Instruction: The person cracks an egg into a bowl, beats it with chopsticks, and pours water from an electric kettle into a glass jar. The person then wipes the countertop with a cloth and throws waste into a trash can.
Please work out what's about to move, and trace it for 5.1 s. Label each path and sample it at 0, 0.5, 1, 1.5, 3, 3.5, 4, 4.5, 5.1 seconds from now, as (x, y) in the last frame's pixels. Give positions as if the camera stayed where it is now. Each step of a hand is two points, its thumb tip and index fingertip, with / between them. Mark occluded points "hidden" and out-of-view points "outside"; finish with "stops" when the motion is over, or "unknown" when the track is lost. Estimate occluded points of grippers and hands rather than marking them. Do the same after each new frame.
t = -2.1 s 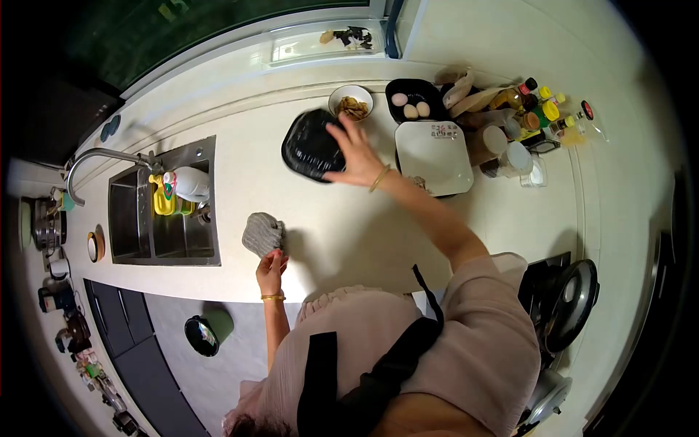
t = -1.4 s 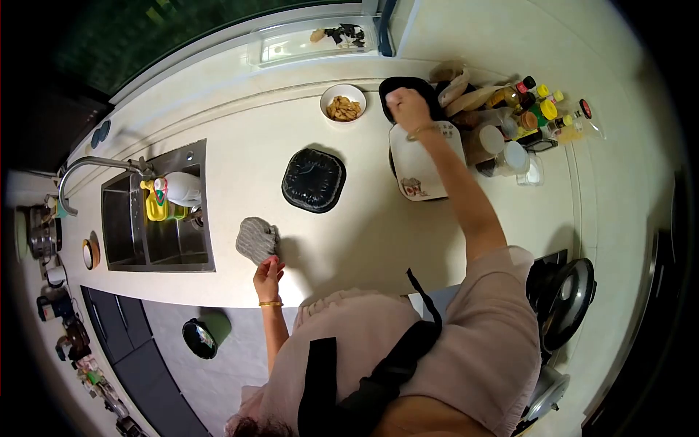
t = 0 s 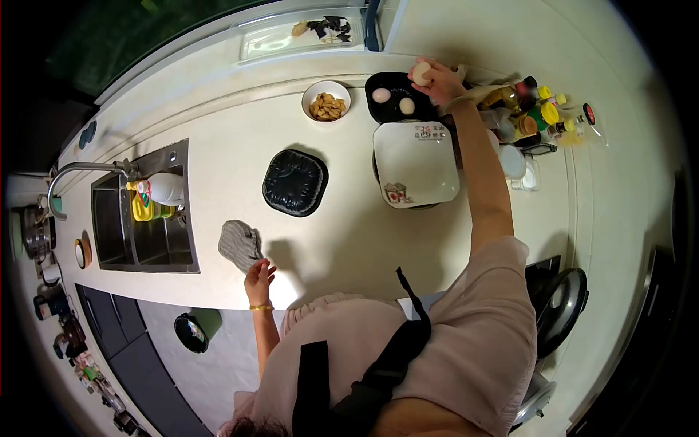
cream-colored egg: (406, 106) (406, 106) (401, 95) (394, 82) (295, 170) (293, 169) (292, 176) (287, 182) (249, 221)
cream-colored egg: (422, 73) (405, 90) (410, 90) (416, 89) (403, 89) (393, 93) (385, 92) (403, 94) (308, 174)
pinkish egg: (381, 95) (381, 95) (381, 95) (381, 95) (381, 95) (381, 95) (377, 93) (394, 99) (391, 107)
left hand: (263, 264)/(266, 260) (267, 266)/(269, 262) (268, 265)/(270, 261) (264, 256)/(268, 251) (304, 177)/(287, 160) (301, 177)/(284, 153) (291, 182)/(285, 161) (277, 186)/(282, 167) (235, 228)/(242, 207)
right hand: (422, 68)/(415, 62) (398, 68)/(396, 82) (402, 111)/(409, 100) (402, 87)/(392, 74) (392, 101)/(393, 83) (387, 107)/(383, 89) (382, 101)/(384, 85) (395, 102)/(404, 90) (303, 191)/(297, 151)

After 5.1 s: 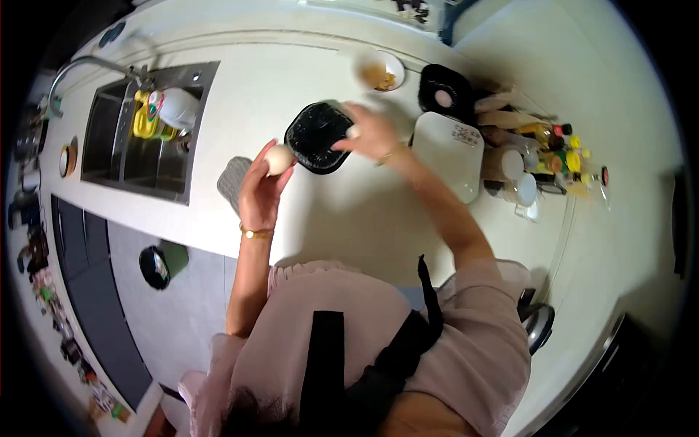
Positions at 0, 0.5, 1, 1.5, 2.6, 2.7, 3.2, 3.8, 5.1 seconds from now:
black plastic container lid: (319, 137) (321, 133) (330, 123) (462, 76) (444, 84) (443, 86) (435, 87) stops
cream-colored egg: (278, 160) (210, 204) (177, 202) (206, 202) (230, 196) (232, 195) (217, 187) (142, 250) (71, 269)
cream-colored egg: (353, 132) (349, 135) (346, 138) hidden hidden hidden hidden (187, 204) (63, 214)
left hand: (264, 162)/(275, 143) (198, 208)/(210, 187) (166, 207)/(177, 187) (192, 206)/(204, 185) (216, 199)/(226, 182) (218, 199)/(229, 181) (204, 192)/(217, 180) (135, 254)/(141, 243) (70, 274)/(72, 266)
right hand: (338, 148)/(345, 106) (316, 170)/(321, 116) (320, 150)/(350, 118) (445, 100)/(483, 94) (434, 93)/(451, 60) (433, 93)/(447, 63) (439, 67)/(454, 68) (175, 187)/(178, 193) (59, 210)/(62, 215)

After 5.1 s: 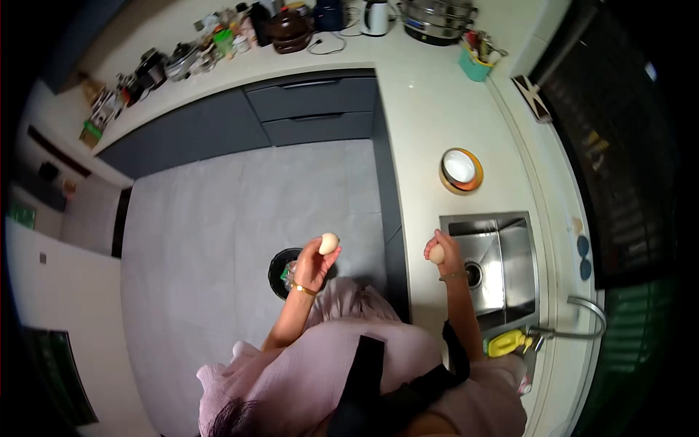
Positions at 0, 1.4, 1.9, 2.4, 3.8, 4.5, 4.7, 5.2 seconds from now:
cream-colored egg: (328, 243) (387, 124) (410, 126) (423, 137) (460, 179) (406, 151) (405, 150) (420, 155)
cream-colored egg: (437, 253) hidden hidden hidden (468, 224) hidden hidden hidden
small white bowl: (459, 166) (460, 168) (498, 176) (510, 212) (502, 193) stops
orange bowl: (463, 178) (463, 178) (463, 178) (463, 178) (463, 178) (464, 180) (470, 195) (506, 254)
left hand: (318, 240)/(329, 239) (381, 114)/(388, 121) (406, 115)/(413, 122) (420, 128)/(426, 135) (461, 169)/(466, 180) (404, 141)/(410, 148) (402, 139)/(409, 146) (419, 147)/(427, 155)
right hand: (438, 232)/(434, 246) (473, 180)/(472, 187) (496, 195)/(491, 198) (508, 234)/(501, 236) (476, 209)/(468, 215) (469, 197)/(463, 204) (480, 207)/(470, 221) (519, 268)/(521, 270)

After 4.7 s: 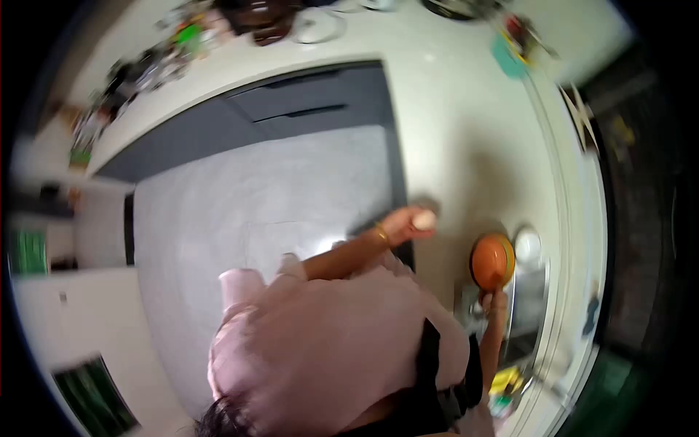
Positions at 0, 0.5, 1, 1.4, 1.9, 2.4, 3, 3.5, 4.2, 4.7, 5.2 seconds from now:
cream-colored egg: (424, 221) (441, 233) (444, 232) (445, 227) (439, 221) (476, 241) (521, 316) (523, 328) (528, 319) (526, 314) (521, 274)
cream-colored egg: hidden hidden hidden (492, 320) (477, 276) (475, 289) (533, 347) (537, 349) (532, 346) (519, 335) (519, 295)
orange bowl: (493, 261) (514, 332) (524, 350) (500, 283) (491, 243) (494, 248) stops
left hand: (421, 207)/(429, 212) (442, 224)/(450, 230) (443, 223)/(451, 229) (445, 219)/(453, 224) (437, 212)/(446, 217) (477, 230)/(483, 240) (528, 309)/(524, 315) (533, 323)/(528, 330) (537, 311)/(530, 322) (537, 308)/(530, 312) (518, 274)/(521, 271)
right hand: (499, 277)/(486, 286) (522, 344)/(523, 343) (529, 363)/(533, 361) (501, 303)/(492, 309) (488, 263)/(479, 266) (484, 276)/(476, 278) (527, 344)/(541, 347) (529, 344)/(544, 351) (532, 355)/(536, 345) (523, 322)/(525, 319) (520, 282)/(518, 283)

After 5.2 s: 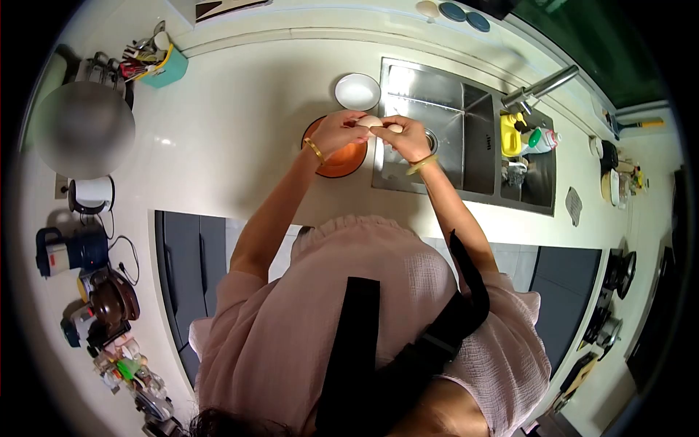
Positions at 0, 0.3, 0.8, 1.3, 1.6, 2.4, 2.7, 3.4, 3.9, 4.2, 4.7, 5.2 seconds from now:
cream-colored egg: (369, 122) (354, 124) (358, 127) (353, 126) (347, 133) (344, 139) (344, 141) (352, 119) (361, 113) (382, 111) (492, 262) (437, 354)
cream-colored egg: (394, 129) (378, 128) (381, 130) (374, 129) (366, 135) (361, 143) (363, 145) (382, 126) (385, 129) (403, 135) (452, 301) (393, 388)
left hand: (366, 130)/(368, 118) (351, 128)/(354, 122) (355, 129)/(358, 126) (351, 127)/(354, 126) (348, 134)/(349, 131) (343, 146)/(342, 133) (335, 147)/(339, 130) (339, 122)/(339, 114) (350, 115)/(356, 111) (365, 112)/(373, 105) (491, 258)/(494, 256) (439, 354)/(439, 349)
right hand: (376, 130)/(380, 126) (359, 132)/(363, 129) (362, 133)/(367, 131) (356, 133)/(362, 130) (350, 142)/(355, 136) (349, 147)/(352, 134) (353, 149)/(353, 133) (364, 126)/(366, 121) (367, 124)/(370, 117) (387, 129)/(394, 119) (454, 293)/(452, 288) (402, 387)/(400, 385)

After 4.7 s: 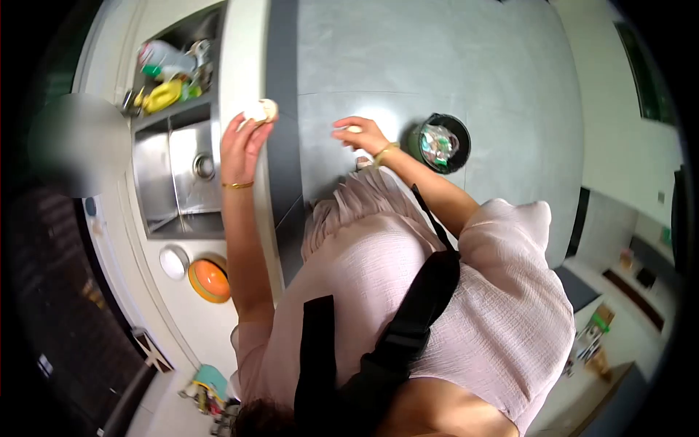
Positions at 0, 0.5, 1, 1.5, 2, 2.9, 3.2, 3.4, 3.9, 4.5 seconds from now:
cream-colored egg: (262, 110) (454, 121) hidden hidden hidden hidden hidden hidden hidden hidden
cream-colored egg: (353, 129) (499, 186) (486, 200) (426, 101) (241, 172) outside outside outside hidden hidden
left hand: (252, 121)/(255, 108) (454, 119)/(447, 116) (474, 148)/(463, 144) (324, 117)/(325, 112) (212, 230)/(212, 220) outside outside outside outside outside
right hand: (335, 134)/(336, 129) (500, 174)/(497, 172) (491, 187)/(486, 186) (423, 97)/(414, 86) (240, 188)/(236, 177) outside outside outside unknown

